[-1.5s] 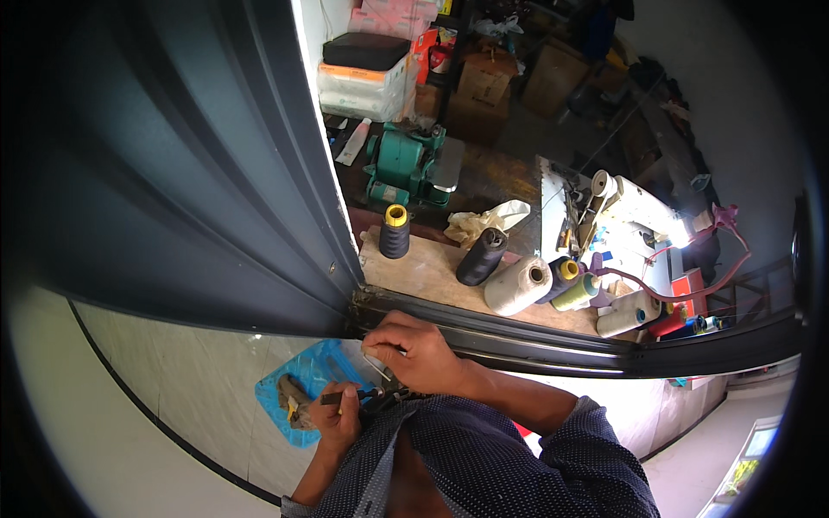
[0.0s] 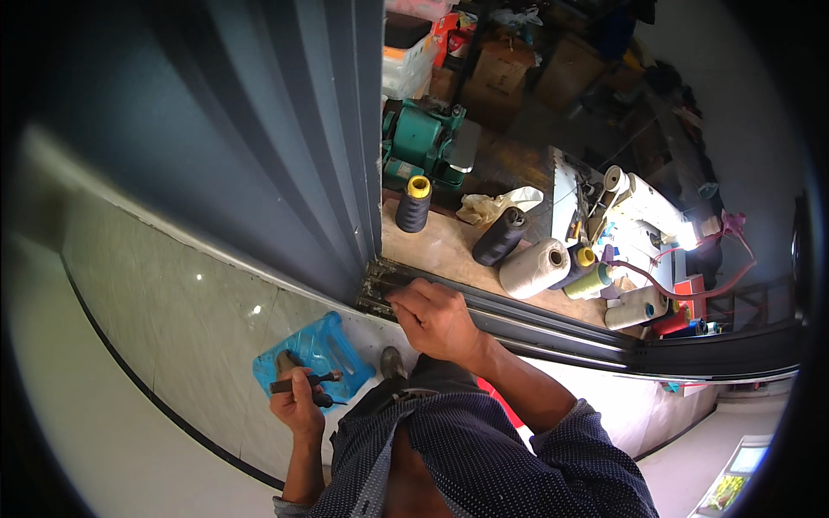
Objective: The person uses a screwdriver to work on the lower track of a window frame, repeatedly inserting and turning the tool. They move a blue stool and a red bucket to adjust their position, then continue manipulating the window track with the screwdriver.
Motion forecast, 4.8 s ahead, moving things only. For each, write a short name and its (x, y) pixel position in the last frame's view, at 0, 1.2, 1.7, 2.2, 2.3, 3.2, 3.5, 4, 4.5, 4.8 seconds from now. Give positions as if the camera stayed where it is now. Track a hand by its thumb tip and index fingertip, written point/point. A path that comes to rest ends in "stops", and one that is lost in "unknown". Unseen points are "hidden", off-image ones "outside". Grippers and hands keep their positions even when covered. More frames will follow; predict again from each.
flat metal scraper blade: (298, 383) (327, 420) (327, 407) (342, 408) (342, 408) (377, 382) (440, 339) (452, 337) (405, 319) (402, 314)
black-handled screwdriver: (325, 400) (353, 436) (352, 423) hidden hidden hidden hidden hidden hidden hidden
left hand: (296, 373)/(310, 374) (329, 411)/(341, 412) (335, 397)/(344, 398) (351, 398)/(360, 400) (350, 399)/(359, 400) (379, 385)/(388, 384) (387, 387)/(397, 387) (377, 385)/(388, 385) (371, 401)/(379, 398) (361, 416)/(369, 414)
right hand: (401, 307)/(395, 300) (396, 307)/(370, 305) (391, 312)/(381, 313) (384, 315)/(380, 308) (383, 314)/(380, 307) (420, 389)/(415, 376) (478, 348)/(474, 344) (489, 346)/(488, 343) (432, 324)/(432, 322) (428, 314)/(429, 316)

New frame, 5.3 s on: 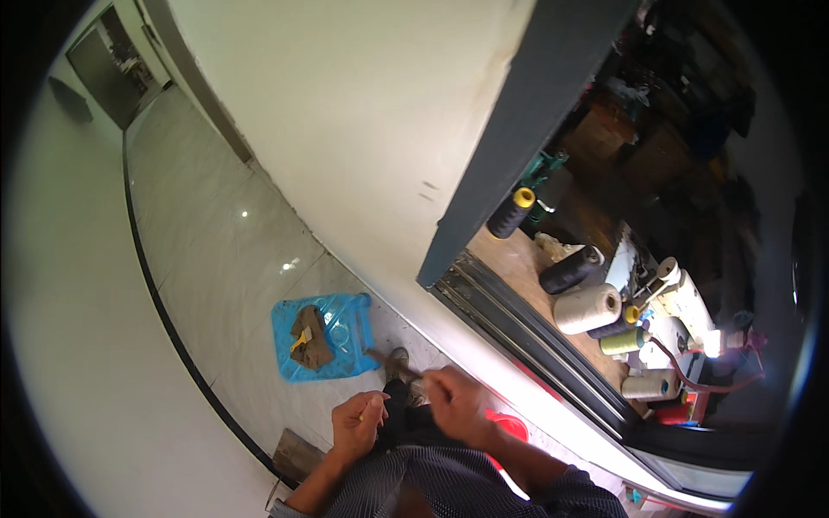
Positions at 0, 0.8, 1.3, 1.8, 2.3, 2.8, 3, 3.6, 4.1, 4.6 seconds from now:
blue plastic stool: (323, 337) (317, 337) (277, 350) (256, 381) (253, 387) (253, 388) (253, 389) (258, 321) (270, 297) (270, 288)
flat metal scraper blade: (394, 365) (270, 366) (225, 392) (216, 439) (218, 447) (215, 449) (216, 447) (222, 364) (227, 317) (230, 325)
black-handled screwdriver: hidden (290, 402) (246, 419) (244, 461) (247, 466) (244, 470) (244, 468) (247, 390) (243, 352) (252, 357)
left hand: (377, 400)/(387, 401) (276, 362)/(284, 372) (230, 388)/(239, 391) (217, 434)/(226, 437) (221, 442)/(231, 445) (219, 445)/(228, 447) (220, 443)/(228, 446) (229, 360)/(237, 366) (232, 316)/(239, 328) (236, 325)/(245, 335)
right hand: (428, 383)/(425, 377) (358, 351)/(373, 346) (284, 369)/(302, 351) (254, 401)/(264, 380) (252, 406)/(260, 384) (250, 406)/(257, 383) (250, 406)/(257, 383) (276, 313)/(290, 297) (281, 275)/(296, 267) (290, 270)/(303, 269)

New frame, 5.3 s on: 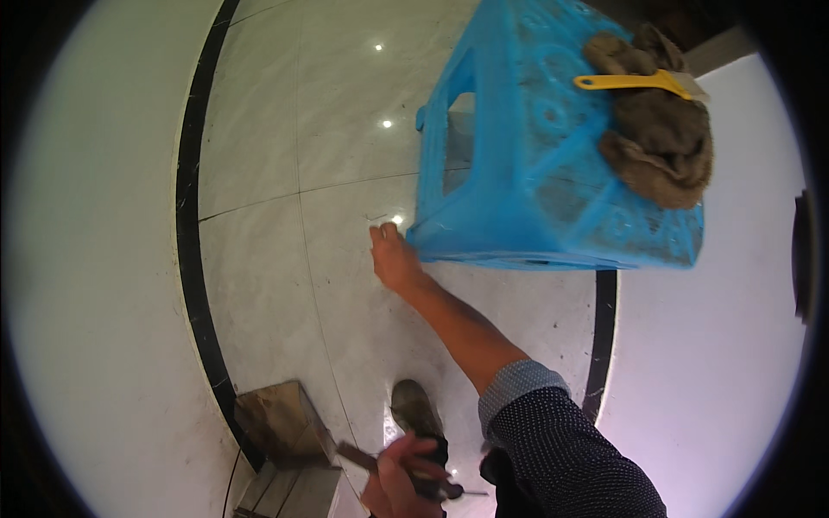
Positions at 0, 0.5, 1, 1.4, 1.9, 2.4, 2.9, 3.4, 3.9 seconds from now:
flat metal scraper blade: (364, 460) (385, 460) (442, 438) outside (670, 517) hidden hidden hidden hidden
black-handled screwdriver: (447, 491) (460, 488) (482, 469) hidden hidden hidden hidden hidden hidden
left hand: (380, 458)/(406, 437) (416, 458)/(439, 444) (461, 441)/(472, 430) outside/(562, 508) outside unknown
right hand: (377, 247)/(375, 238) (389, 267)/(387, 265) (432, 380)/(436, 376) (592, 463)/(588, 461) unknown

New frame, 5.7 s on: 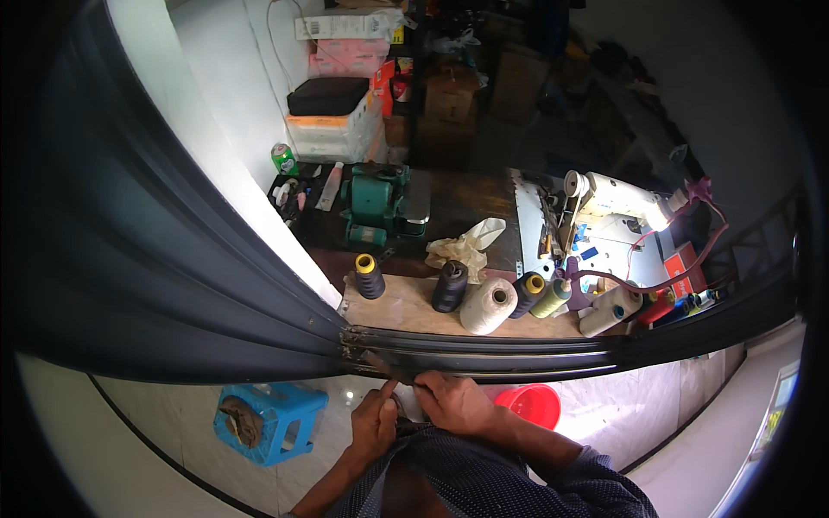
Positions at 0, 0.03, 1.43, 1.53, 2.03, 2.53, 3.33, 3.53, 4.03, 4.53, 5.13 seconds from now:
flat metal scraper blade: (386, 368) (388, 366) (397, 358) (406, 362) (375, 361) (376, 362) (394, 364) (400, 364) (372, 357) (382, 359) (405, 399)
black-handled screwdriver: (399, 408) (399, 408) hidden hidden hidden hidden hidden hidden hidden hidden (370, 441)
left hand: (392, 401)/(395, 385) (392, 401)/(395, 384) (397, 401)/(395, 379) (397, 402)/(395, 379) (396, 403)/(394, 380) (396, 404)/(394, 380) (395, 411)/(397, 395) (394, 415)/(397, 401) (395, 414)/(398, 402) (388, 415)/(391, 405) (359, 427)/(368, 421)
right hand: (419, 395)/(420, 384) (422, 391)/(423, 380) (424, 362)/(423, 359) (431, 368)/(432, 366) (391, 362)/(399, 364) (391, 361)/(398, 366) (422, 367)/(427, 371) (425, 365)/(431, 369) (391, 356)/(400, 360) (400, 367)/(404, 367) (440, 405)/(441, 400)

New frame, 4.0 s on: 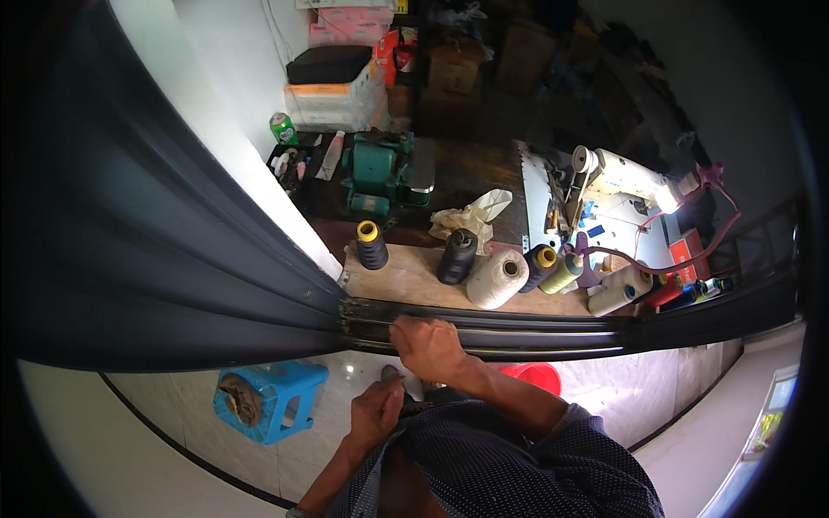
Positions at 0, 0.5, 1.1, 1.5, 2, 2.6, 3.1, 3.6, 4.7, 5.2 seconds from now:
flat metal scraper blade: (374, 332) (384, 334) (409, 376) (557, 353) (522, 341) (420, 339) (381, 330) (374, 331) (378, 330) (372, 377)
black-handled screwdriver: hidden hidden (372, 422) (377, 406) (380, 409) (377, 429) hidden hidden hidden hidden
left hand: (398, 391)/(401, 379) (390, 392)/(393, 382) (361, 407)/(370, 400) (349, 401)/(365, 386) (360, 410)/(367, 394) (368, 424)/(374, 414) (376, 361)/(342, 329) (382, 360)/(340, 324) (386, 361)/(343, 323) (370, 409)/(325, 380)
right hand: (395, 331)/(403, 335) (403, 343)/(408, 343) (445, 383)/(446, 378) (578, 356)/(578, 355) (547, 342)/(546, 341) (447, 338)/(452, 341) (410, 331)/(420, 335) (398, 334)/(407, 335) (402, 329)/(410, 332) (401, 377)/(410, 374)

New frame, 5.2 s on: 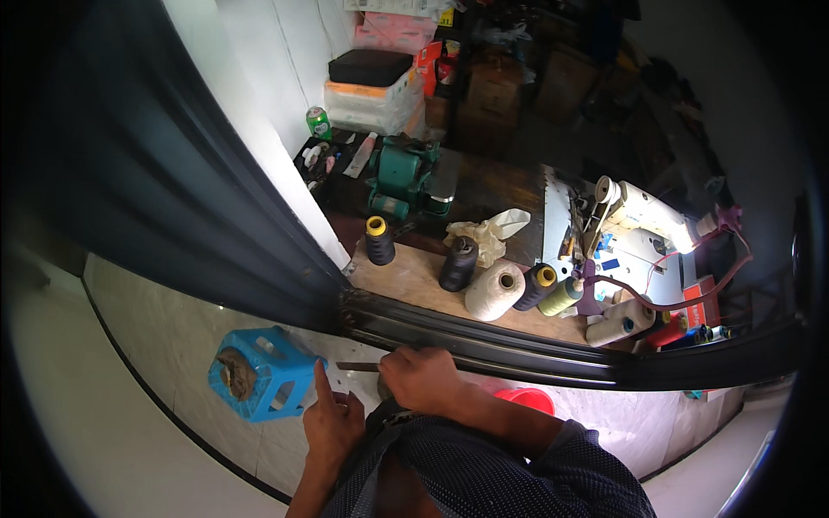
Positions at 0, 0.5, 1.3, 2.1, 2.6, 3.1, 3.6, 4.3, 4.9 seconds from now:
flat metal scraper blade: (359, 366) (378, 329) (377, 316) (378, 322) (373, 319) (369, 363) (372, 323) (369, 360) (399, 327)
left hand: (353, 399)/(315, 362) (367, 353)/(340, 315) (372, 355)/(343, 314) (372, 355)/(345, 315) (375, 356)/(342, 315) (362, 393)/(333, 359) (367, 356)/(341, 318) (367, 388)/(341, 353) (377, 379)/(357, 343)
right hand: (387, 372)/(396, 371) (404, 333)/(413, 338) (400, 322)/(408, 330) (399, 325)/(406, 333) (395, 325)/(399, 332) (397, 370)/(402, 369) (396, 328)/(404, 335) (397, 356)/(406, 360) (422, 317)/(426, 325)

